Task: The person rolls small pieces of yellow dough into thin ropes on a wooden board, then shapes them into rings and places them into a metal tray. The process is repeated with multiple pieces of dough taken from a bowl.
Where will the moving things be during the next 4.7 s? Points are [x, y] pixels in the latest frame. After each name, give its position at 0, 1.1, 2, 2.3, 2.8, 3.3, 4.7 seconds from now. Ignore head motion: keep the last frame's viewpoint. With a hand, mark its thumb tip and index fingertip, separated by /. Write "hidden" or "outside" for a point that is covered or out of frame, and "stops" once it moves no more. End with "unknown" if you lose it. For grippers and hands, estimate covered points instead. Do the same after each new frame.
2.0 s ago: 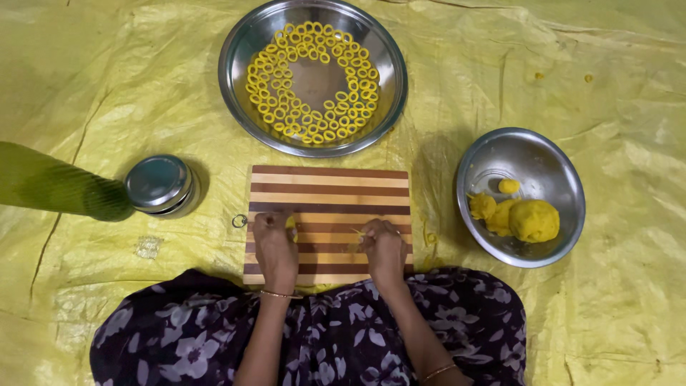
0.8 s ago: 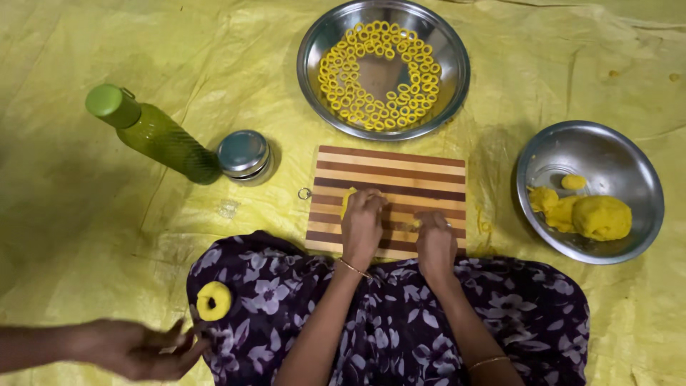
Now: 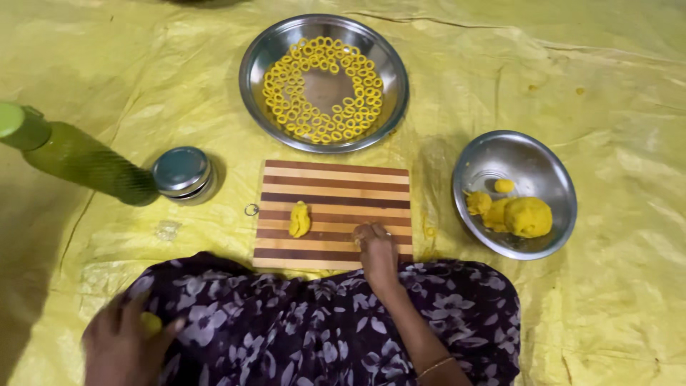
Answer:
left hand: [183, 318]/[147, 286] [163, 277]/[170, 255] [123, 257]/[107, 250] [147, 241]/[124, 235] [306, 240]/[311, 187] [305, 247]/[306, 187] [305, 229]/[308, 188]
right hand: [364, 241]/[357, 232] [366, 223]/[367, 220] [326, 211]/[345, 184] [349, 183]/[370, 161] [347, 181]/[364, 157] [363, 174]/[382, 154] [369, 164]/[393, 149]

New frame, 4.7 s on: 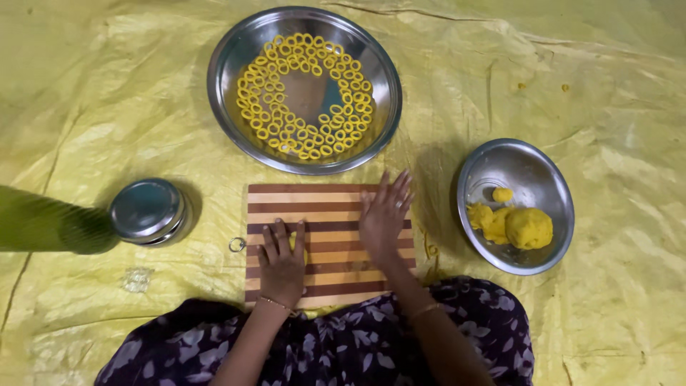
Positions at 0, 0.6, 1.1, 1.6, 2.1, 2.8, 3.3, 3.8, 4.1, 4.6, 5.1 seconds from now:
small piece of yellow dough: hidden hidden [362, 301] hidden hidden hidden hidden [340, 272] [343, 271] [369, 227] [359, 225]
left hand: [295, 264]/[298, 218] [294, 268]/[296, 225] [295, 276]/[293, 225] [296, 266]/[299, 227] [300, 263]/[301, 224] [298, 272]/[300, 225] [306, 269]/[306, 225] [331, 228]/[323, 201] [348, 222]/[345, 201] [353, 231]/[360, 239] [349, 228]/[350, 224]
right hand: [366, 189]/[391, 170] [332, 235]/[358, 209] [304, 294]/[331, 262] [370, 184]/[394, 163] [340, 226]/[367, 202] [349, 244]/[375, 218] [341, 226]/[362, 196] [353, 277]/[359, 269] [360, 273]/[359, 269] [384, 225]/[379, 218] [372, 232]/[369, 225]

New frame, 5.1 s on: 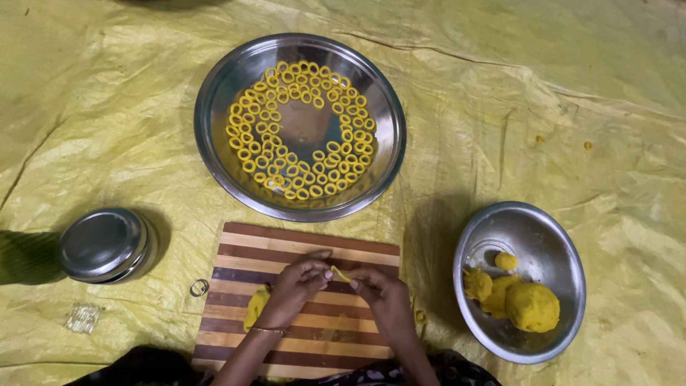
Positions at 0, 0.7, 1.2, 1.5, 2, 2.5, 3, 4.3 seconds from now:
small piece of yellow dough: [340, 273] [341, 274] [341, 276] [335, 273] [318, 256] [313, 257] [309, 256] [306, 262]
left hand: [329, 275]/[331, 270] [335, 283]/[338, 274] [334, 284]/[337, 276] [331, 282]/[333, 273] [309, 262]/[317, 261] [311, 263]/[314, 264] [303, 253]/[316, 243] [303, 255]/[314, 251]
right hand: [352, 285]/[350, 276] [347, 280]/[351, 272] [348, 278]/[352, 272] [355, 274]/[361, 266] [322, 298]/[316, 288] [304, 312]/[300, 308] stops

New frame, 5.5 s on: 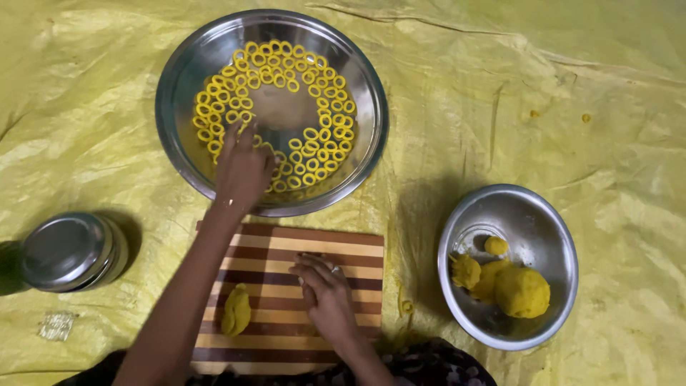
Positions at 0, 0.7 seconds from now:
left hand: [275, 161]/[268, 155] [291, 146]/[288, 143]

